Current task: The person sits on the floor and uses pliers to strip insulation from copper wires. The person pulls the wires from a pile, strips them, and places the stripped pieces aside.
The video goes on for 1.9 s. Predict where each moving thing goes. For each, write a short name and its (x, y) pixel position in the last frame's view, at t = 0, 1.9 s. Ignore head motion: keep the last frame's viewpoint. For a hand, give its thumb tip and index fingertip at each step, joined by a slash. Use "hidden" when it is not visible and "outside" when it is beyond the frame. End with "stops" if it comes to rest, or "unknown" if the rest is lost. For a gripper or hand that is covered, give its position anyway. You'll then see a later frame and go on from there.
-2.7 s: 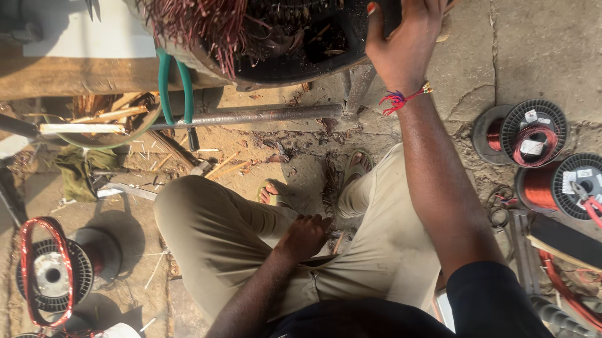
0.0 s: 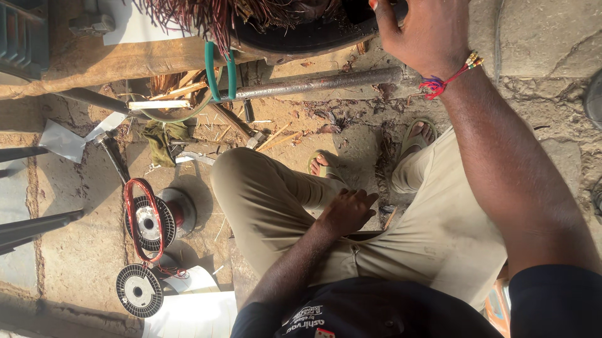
right hand: (388, 7)/(385, 4) outside

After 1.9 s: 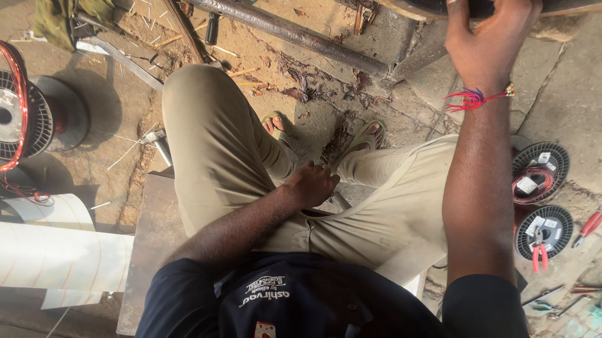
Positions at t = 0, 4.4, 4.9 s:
left hand: (330, 195)/(329, 180) (317, 201)/(320, 186) (317, 200)/(321, 185)

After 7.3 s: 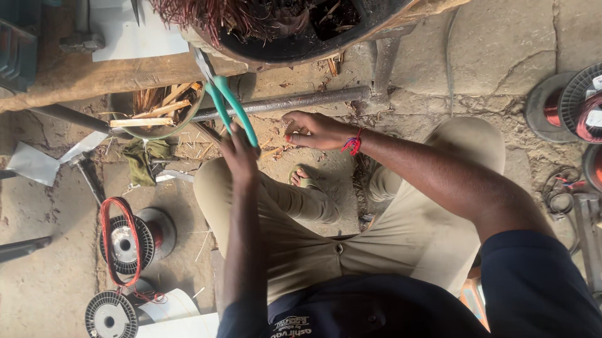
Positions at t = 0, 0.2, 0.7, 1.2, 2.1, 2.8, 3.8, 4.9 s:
teal-handled cutting pliers: (222, 94) (289, 131) (391, 37) (412, 37) (416, 48) (399, 53) (379, 59) (381, 63)
left hand: (234, 127)/(247, 141) (290, 161)/(299, 170) (332, 163)/(335, 157) (337, 163)/(337, 158) (339, 165)/(339, 160) (343, 168)/(343, 161) stops
right hand: (290, 144)/(284, 119) (289, 166)/(276, 149) (371, 66)/(360, 46) (431, 5)/(409, 33) (415, 10)/(401, 45) (411, 17)/(389, 38) (392, 26)/(374, 52) (402, 31)/(375, 49)

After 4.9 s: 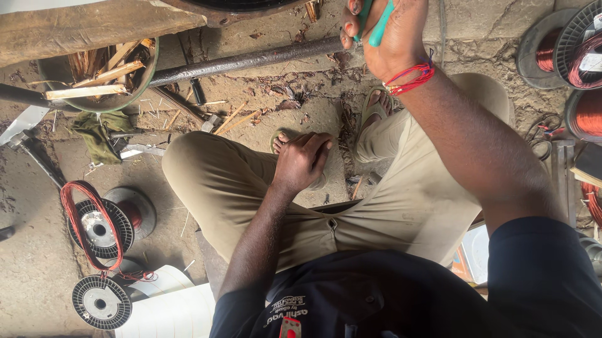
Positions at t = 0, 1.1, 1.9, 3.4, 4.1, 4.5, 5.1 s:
teal-handled cutting pliers: (374, 17) (376, 11) (279, 70) (332, 151) (331, 141) (324, 136) (291, 91)
left hand: (329, 145)/(329, 138) (329, 148)/(329, 140) (298, 134)/(302, 134) (338, 145)/(337, 140) (335, 159)/(336, 146) (331, 160)/(334, 148) (253, 116)/(259, 99)
right hand: outside outside (283, 110)/(285, 86) (349, 148)/(339, 129) (350, 132)/(340, 111) (340, 120)/(337, 107) (322, 101)/(312, 70)

